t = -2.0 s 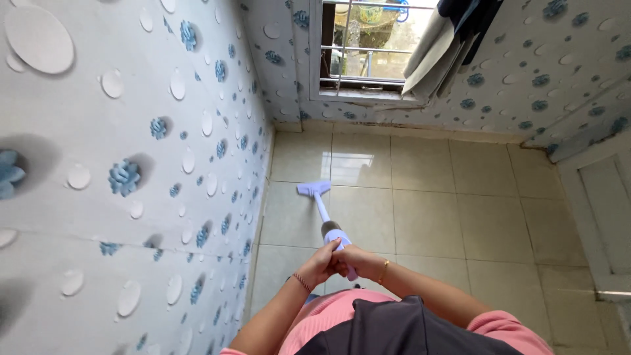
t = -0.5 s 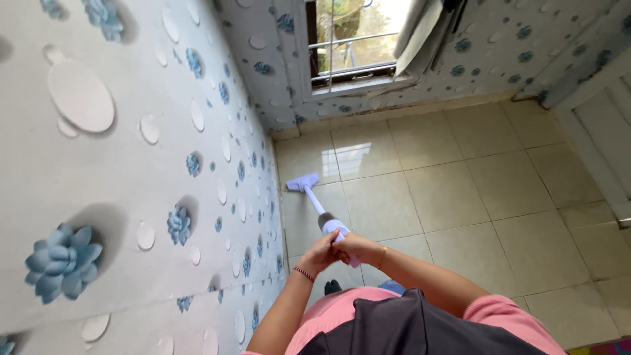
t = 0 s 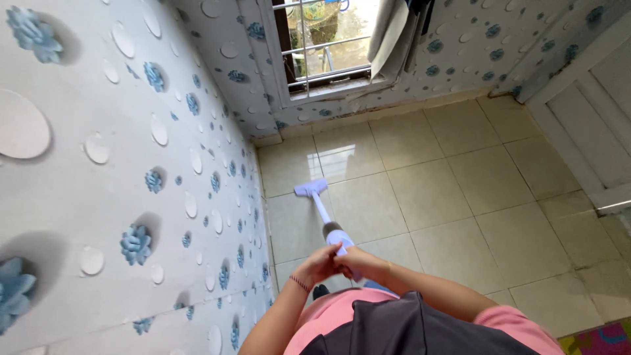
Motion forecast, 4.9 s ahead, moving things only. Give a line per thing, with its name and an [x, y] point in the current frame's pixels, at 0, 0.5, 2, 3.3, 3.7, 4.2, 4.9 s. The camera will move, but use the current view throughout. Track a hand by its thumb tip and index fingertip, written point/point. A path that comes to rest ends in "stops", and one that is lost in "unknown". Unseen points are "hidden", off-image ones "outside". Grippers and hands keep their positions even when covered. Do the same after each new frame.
lavender stick vacuum cleaner: [328, 223] [368, 225] [366, 175] [374, 117] [401, 93] [415, 94] [389, 92]
left hand: [340, 241]/[352, 258] [384, 235]/[397, 248] [386, 195]/[394, 206] [374, 136]/[374, 152] [401, 103]/[399, 116] [410, 108]/[401, 122] [374, 100]/[364, 112]
right hand: [334, 261]/[338, 267] [380, 257]/[379, 256] [379, 214]/[379, 214] [363, 136]/[365, 140] [386, 111]/[386, 113] [394, 104]/[395, 107] [356, 93]/[359, 96]

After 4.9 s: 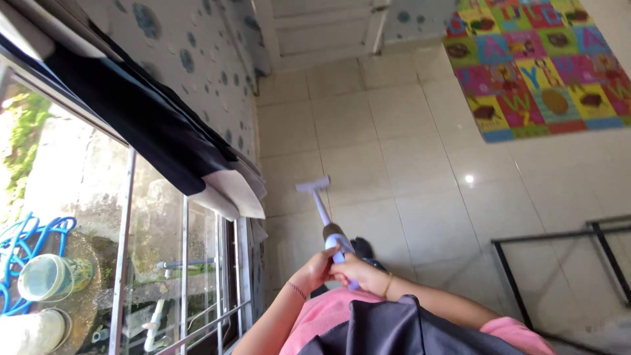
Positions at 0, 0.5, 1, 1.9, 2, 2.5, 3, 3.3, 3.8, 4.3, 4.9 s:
lavender stick vacuum cleaner: [328, 225] [346, 254] [352, 220] [429, 235] [439, 243] [416, 216] [391, 229] [356, 207] [323, 217] [306, 228] [305, 157]
left hand: [337, 244]/[349, 259] [353, 274]/[365, 295] [362, 243]/[371, 255] [443, 250]/[454, 262] [457, 259]/[469, 276] [429, 238]/[437, 253] [405, 248]/[415, 256] [374, 228]/[379, 238] [335, 241]/[342, 246] [329, 255]/[334, 262] [322, 180]/[329, 191]
right hand: [328, 269]/[329, 264] [344, 302]/[344, 303] [352, 264]/[355, 264] [447, 277]/[450, 279] [458, 284]/[462, 286] [424, 258]/[428, 261] [405, 270]/[410, 272] [364, 242]/[364, 246] [324, 260]/[330, 261] [318, 277]/[320, 275] [314, 197]/[318, 202]

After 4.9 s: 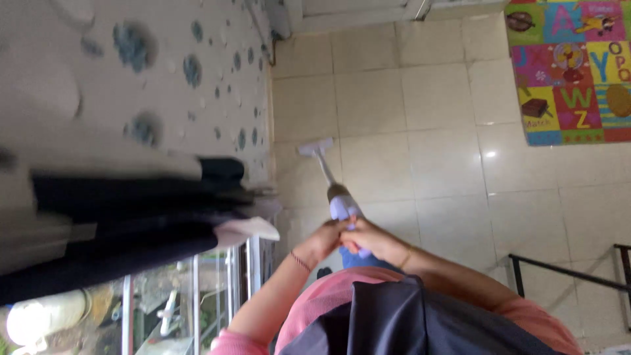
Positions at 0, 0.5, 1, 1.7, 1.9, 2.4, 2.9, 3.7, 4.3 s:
lavender stick vacuum cleaner: [333, 184] [330, 118] [347, 112] [348, 47] [353, 39] [379, 47] [393, 54] [433, 41] [481, 14]
left hand: [351, 216]/[357, 225] [349, 146]/[355, 156] [367, 143]/[370, 154] [365, 79]/[368, 95] [366, 69]/[369, 85] [388, 77]/[386, 97] [399, 89]/[391, 104] [428, 73]/[424, 87] [466, 43]/[460, 59]
right hand: [340, 236]/[345, 244] [339, 164]/[341, 167] [350, 161]/[356, 163] [345, 79]/[344, 87] [350, 80]/[351, 92] [363, 82]/[365, 91] [379, 90]/[379, 104] [407, 71]/[406, 80] [451, 31]/[446, 42]

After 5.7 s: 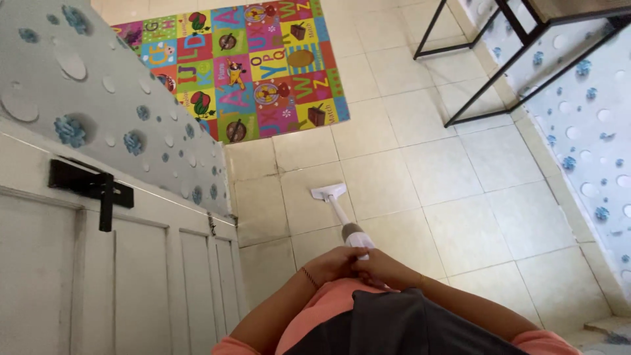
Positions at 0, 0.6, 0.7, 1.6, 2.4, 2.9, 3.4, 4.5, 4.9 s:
lavender stick vacuum cleaner: [347, 225] [395, 250] [404, 256] [440, 240] [493, 207] [497, 191] [504, 184] [551, 124] [561, 121]
left hand: [366, 248]/[374, 255] [422, 275]/[430, 281] [432, 285]/[438, 291] [466, 280]/[463, 287] [503, 242]/[498, 257] [495, 218]/[487, 230] [498, 209]/[485, 217] [551, 137]/[544, 150] [552, 132]/[541, 142]
right hand: [354, 266]/[353, 267] [411, 292]/[409, 290] [419, 303]/[417, 299] [447, 287]/[449, 298] [481, 249]/[480, 257] [478, 221]/[471, 225] [478, 213]/[473, 218] [516, 150]/[513, 155] [538, 124]/[530, 126]

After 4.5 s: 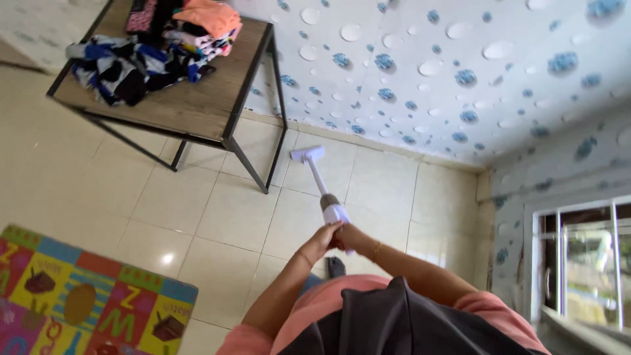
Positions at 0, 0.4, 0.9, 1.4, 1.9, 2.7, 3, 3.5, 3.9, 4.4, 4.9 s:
lavender stick vacuum cleaner: [326, 195] [335, 230] [333, 249] [344, 275] [353, 335] [378, 345] outside [414, 296] [420, 255] [423, 255] [454, 264]
left hand: [341, 220]/[348, 227] [341, 250]/[346, 267] [334, 280]/[334, 296] [344, 309]/[345, 323] outside outside outside [426, 340]/[426, 348] [427, 297]/[427, 307] [430, 288]/[429, 299] [468, 298]/[469, 309]
right hand: [333, 238]/[336, 245] [326, 260]/[323, 267] [315, 287]/[315, 293] [325, 313]/[324, 322] outside outside outside [404, 340]/[402, 346] [406, 293]/[403, 300] [407, 289]/[406, 295] [448, 302]/[448, 310]

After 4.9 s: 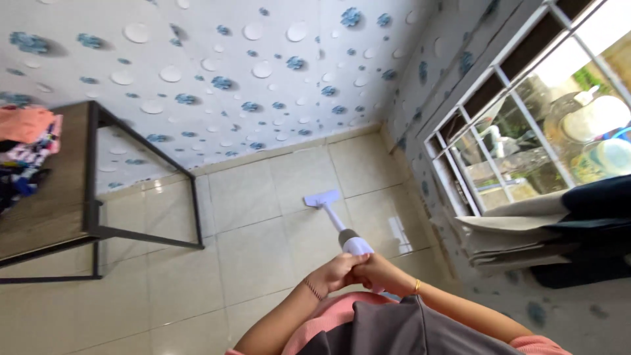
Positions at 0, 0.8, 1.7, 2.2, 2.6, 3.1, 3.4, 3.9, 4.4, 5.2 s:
lavender stick vacuum cleaner: [344, 231] [398, 211] [428, 224] [400, 216] [358, 217] [323, 247] [302, 240] [293, 250] [313, 292] [290, 304]
left hand: [365, 254]/[373, 262] [430, 239]/[435, 241] [467, 255]/[474, 261] [434, 246]/[437, 249] [388, 249]/[393, 252] [344, 270]/[351, 277] [324, 265]/[329, 271] [318, 277]/[325, 282] [343, 319]/[352, 323] [325, 325]/[329, 327]
right hand: [353, 266]/[356, 273] [418, 251]/[416, 251] [453, 269]/[451, 269] [424, 261]/[426, 266] [375, 255]/[379, 262] [335, 286]/[338, 292] [313, 278]/[316, 288] [306, 289]/[311, 296] [333, 335]/[338, 338] [315, 346]/[319, 352]

